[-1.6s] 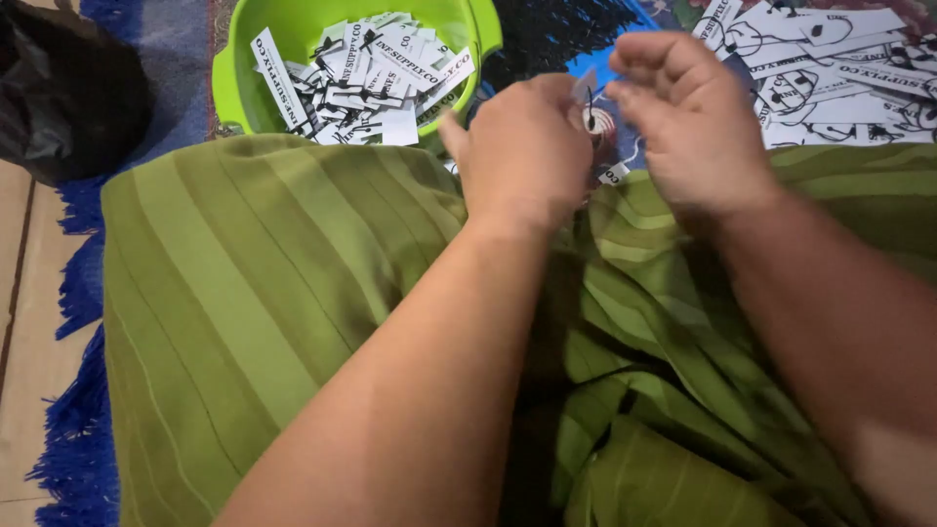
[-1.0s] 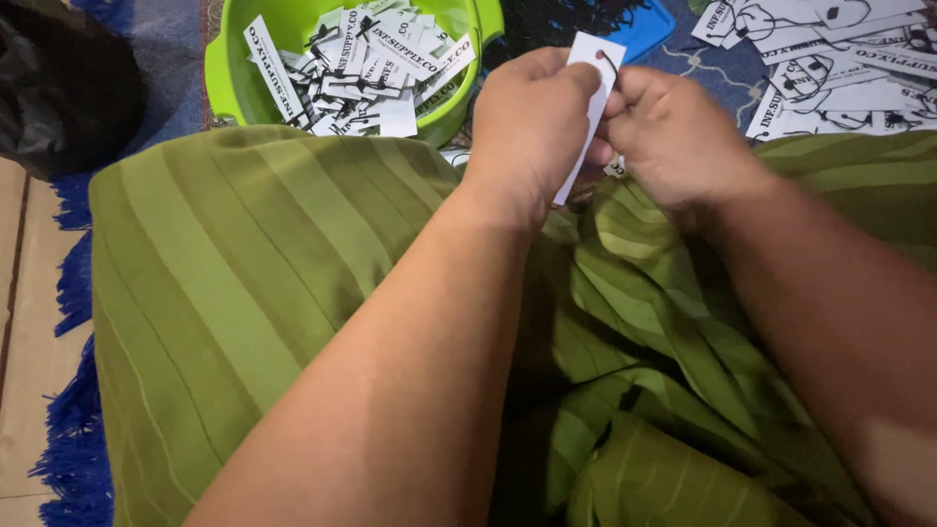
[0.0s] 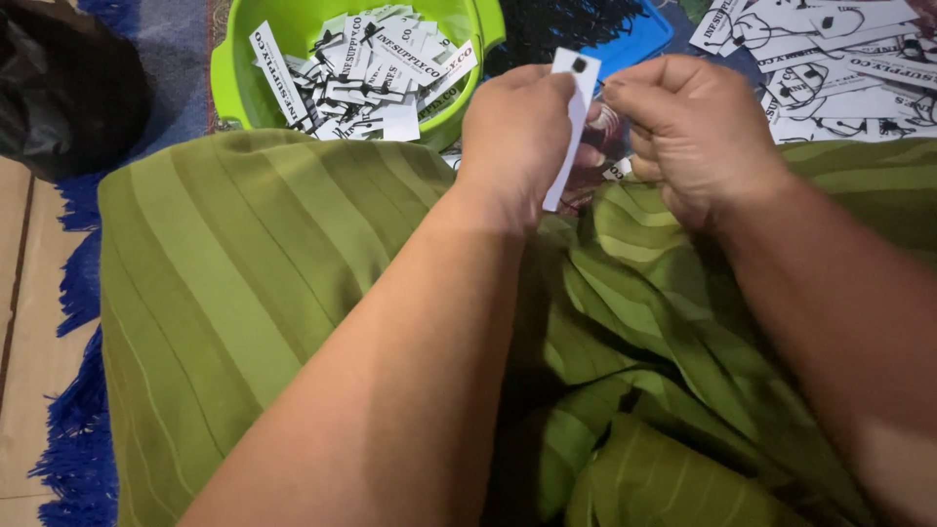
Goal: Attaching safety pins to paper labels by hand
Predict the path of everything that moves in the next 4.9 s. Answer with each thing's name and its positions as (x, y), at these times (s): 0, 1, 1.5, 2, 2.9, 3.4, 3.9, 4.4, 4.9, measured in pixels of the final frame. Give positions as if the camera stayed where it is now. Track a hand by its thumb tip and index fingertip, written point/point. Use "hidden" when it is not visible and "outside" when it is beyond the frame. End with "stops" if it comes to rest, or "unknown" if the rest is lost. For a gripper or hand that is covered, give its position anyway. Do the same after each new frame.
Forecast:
white paper label with black string: (571, 123) (590, 92) (646, 80) (627, 77) (638, 130) (649, 132) (581, 80) (610, 129) (630, 108)
left hand: (560, 92)/(589, 91) (552, 99)/(562, 86) (640, 111)/(628, 73) (609, 95)/(613, 77) (614, 111)/(620, 112) (631, 125)/(647, 120) (552, 74)/(562, 82) (641, 143)/(608, 133) (639, 101)/(627, 122)
right hand: (616, 88)/(620, 99) (625, 87)/(625, 98) (650, 83)/(660, 94) (640, 76)/(654, 86) (656, 107)/(647, 127) (688, 69)/(664, 85) (646, 115)/(628, 118) (637, 120)/(631, 113) (674, 80)/(668, 92)

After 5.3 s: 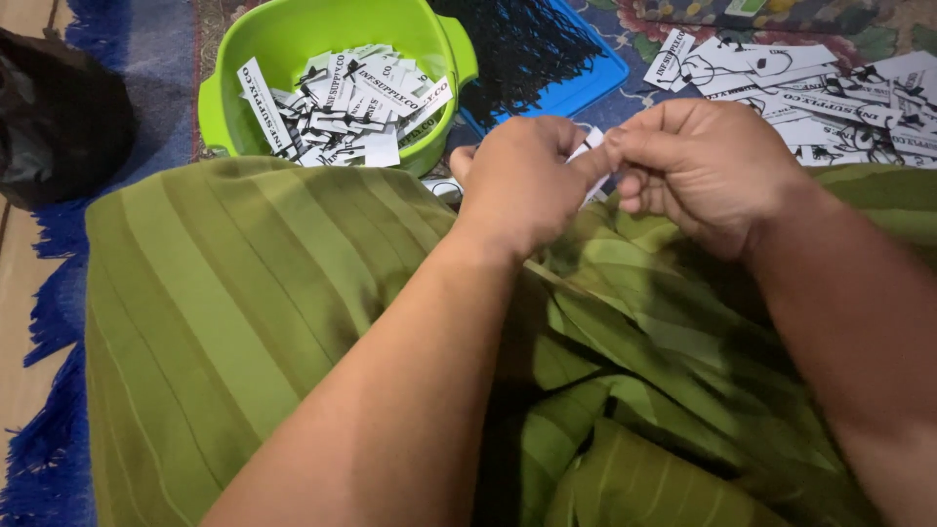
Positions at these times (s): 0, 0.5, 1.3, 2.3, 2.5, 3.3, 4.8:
white paper label with black string: (591, 158) (551, 195) (338, 95) stops
white paper label with black string: hidden hidden hidden (568, 166) (571, 160) (588, 128) (585, 148)
left hand: (616, 149)/(576, 188) (558, 127)/(551, 170) (501, 162)/(505, 175) (551, 167)/(536, 179) (566, 181)/(551, 183) (579, 145)/(576, 109) (536, 107)/(548, 124)
right hand: (624, 139)/(618, 147) (581, 160)/(587, 170) (562, 233)/(545, 196) (583, 225)/(572, 169) (593, 218)/(579, 207) (605, 104)/(582, 140) (586, 119)/(573, 124)

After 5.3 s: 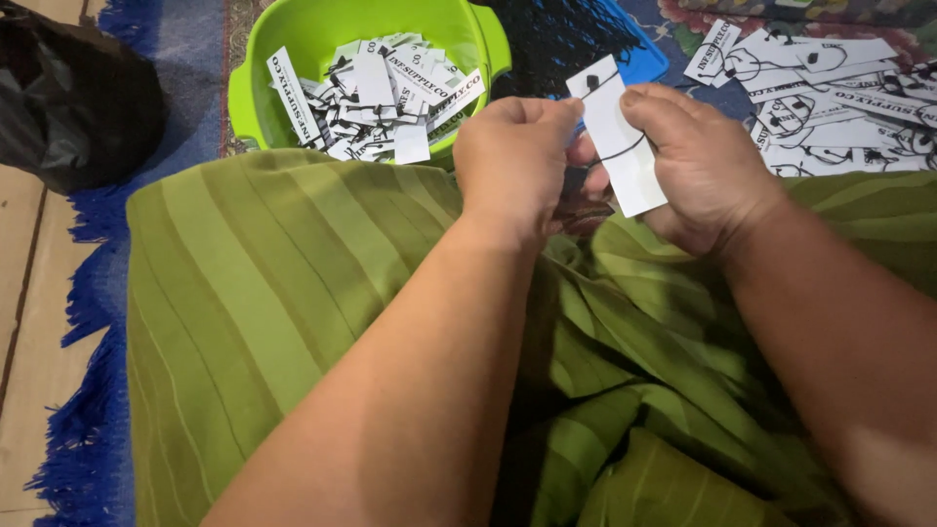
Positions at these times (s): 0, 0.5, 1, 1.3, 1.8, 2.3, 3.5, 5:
white paper label with black string: (615, 136) (628, 128) (607, 135) (609, 130) (647, 144) (605, 142) (615, 149) (591, 117)
left hand: (565, 104)/(570, 122) (589, 67)/(600, 94) (572, 108)/(581, 119) (563, 101)/(565, 110) (588, 95)/(591, 91) (567, 92)/(575, 116) (584, 89)/(596, 105) (565, 99)/(569, 102)
right hand: (634, 107)/(609, 92) (630, 86)/(612, 141) (605, 129)/(589, 133) (610, 116)/(589, 121) (633, 95)/(631, 146) (654, 72)/(593, 107) (630, 92)/(572, 114) (613, 118)/(610, 114)

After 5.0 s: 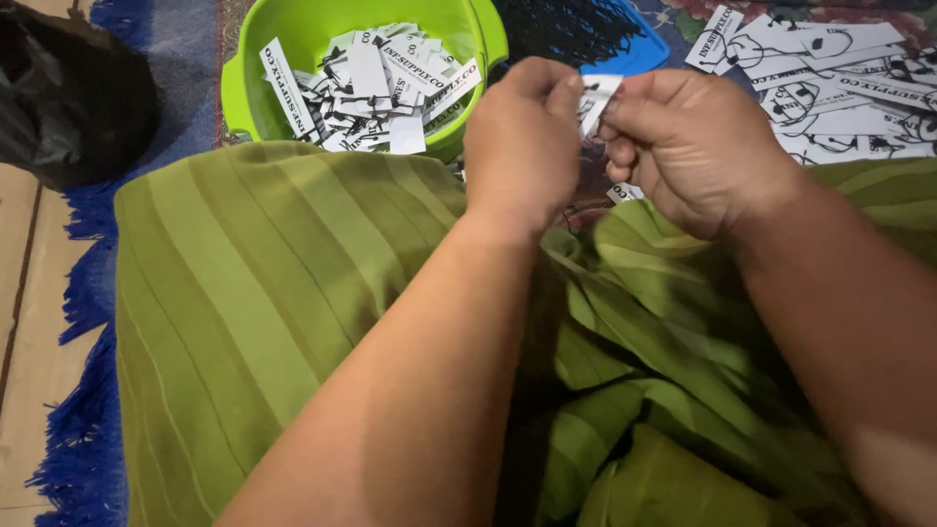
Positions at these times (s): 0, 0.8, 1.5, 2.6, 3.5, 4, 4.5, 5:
white paper label with black string: (593, 107) (602, 117) (593, 129) (572, 148) (610, 155) (563, 93) (571, 121) (597, 76)
left hand: (566, 89)/(571, 92) (590, 123)/(608, 156) (602, 148)/(586, 142) (569, 95)/(574, 133) (565, 236)/(563, 238) (593, 174)/(595, 186) (564, 143)/(535, 123) (584, 198)/(586, 199)
right hand: (615, 108)/(612, 104) (626, 110)/(613, 103) (618, 120)/(619, 111) (598, 121)/(610, 103) (627, 149)/(617, 157) (596, 118)/(567, 153) (615, 200)/(597, 154) (602, 180)/(620, 122)

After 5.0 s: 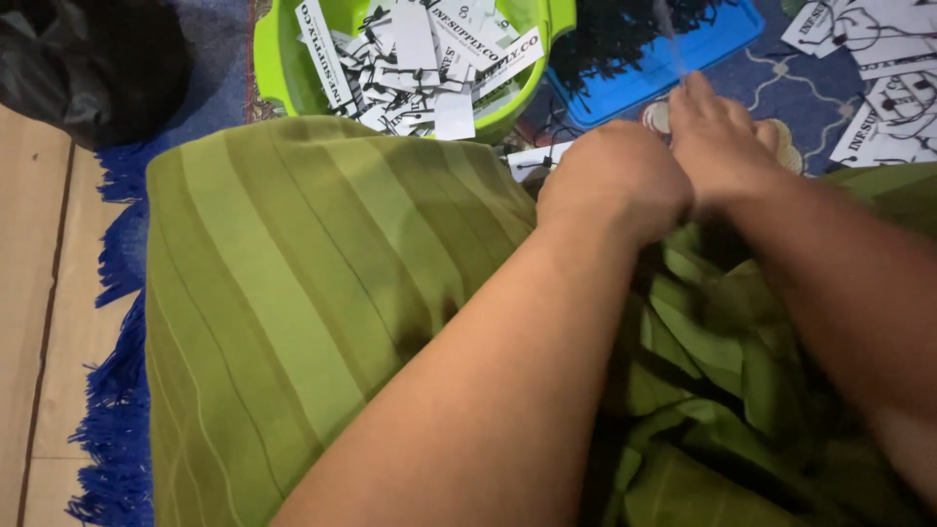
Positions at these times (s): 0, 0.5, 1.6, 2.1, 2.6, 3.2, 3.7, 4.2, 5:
white paper label with black string: (669, 37) (514, 36) stops
white paper label with punched hole: (539, 158) (539, 158) (681, 43) (728, 126) (760, 91) (816, 86) (749, 138) (632, 138) (668, 117)
black string fastener: hidden (552, 141) hidden (674, 73) hidden hidden hidden hidden (720, 93)
left hand: (648, 182)/(645, 181) (635, 209)/(630, 205) (652, 85)/(603, 80) (674, 122)/(653, 159) (679, 69)/(669, 94) (601, 80)/(609, 103) (667, 93)/(631, 66) (607, 74)/(604, 68) (675, 117)/(654, 64)
right hand: (656, 157)/(682, 92) (638, 87)/(617, 22) (691, 111)/(676, 87) (704, 92)/(698, 101) (722, 86)/(719, 67) (793, 47)/(794, 41) (712, 95)/(706, 73) (608, 226)/(580, 234) (739, 88)/(730, 56)

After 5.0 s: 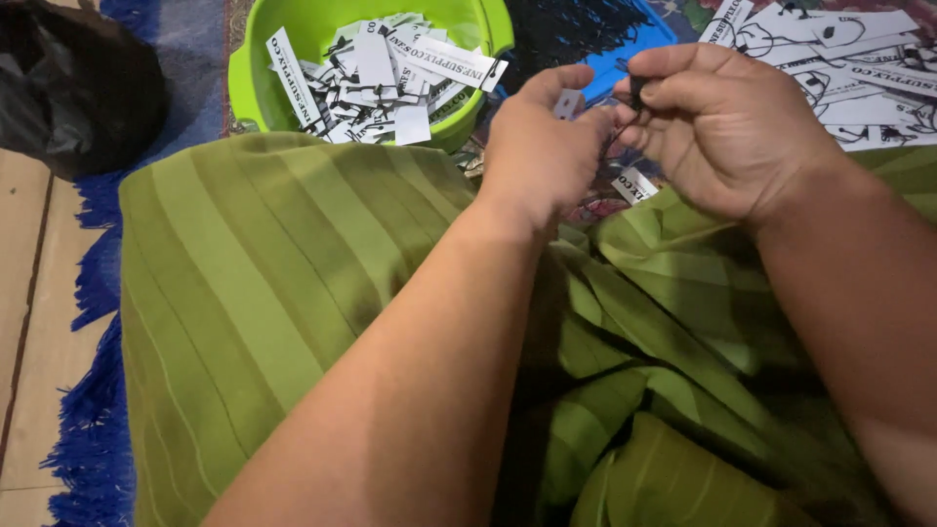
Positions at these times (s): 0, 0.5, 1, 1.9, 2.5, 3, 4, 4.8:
white paper label with punched hole: (568, 108) (538, 98) (573, 147) (607, 106) (590, 164) (597, 86) (571, 107) (581, 122)
black string fastener: (635, 97) (633, 129) (623, 91) (649, 203) hidden hidden (582, 100) (595, 86)
left hand: (604, 120)/(585, 78) (565, 86)/(566, 99) (571, 120)/(569, 81) (609, 114)/(613, 90) (574, 114)/(570, 126) (582, 92)/(592, 110) (561, 116)/(560, 92) (580, 84)/(599, 106)
right hand: (656, 94)/(644, 67) (664, 84)/(674, 51) (644, 84)/(635, 66) (633, 109)/(622, 128) (611, 118)/(603, 109) (623, 113)/(606, 83) (607, 126)/(599, 107) (619, 108)/(610, 113)

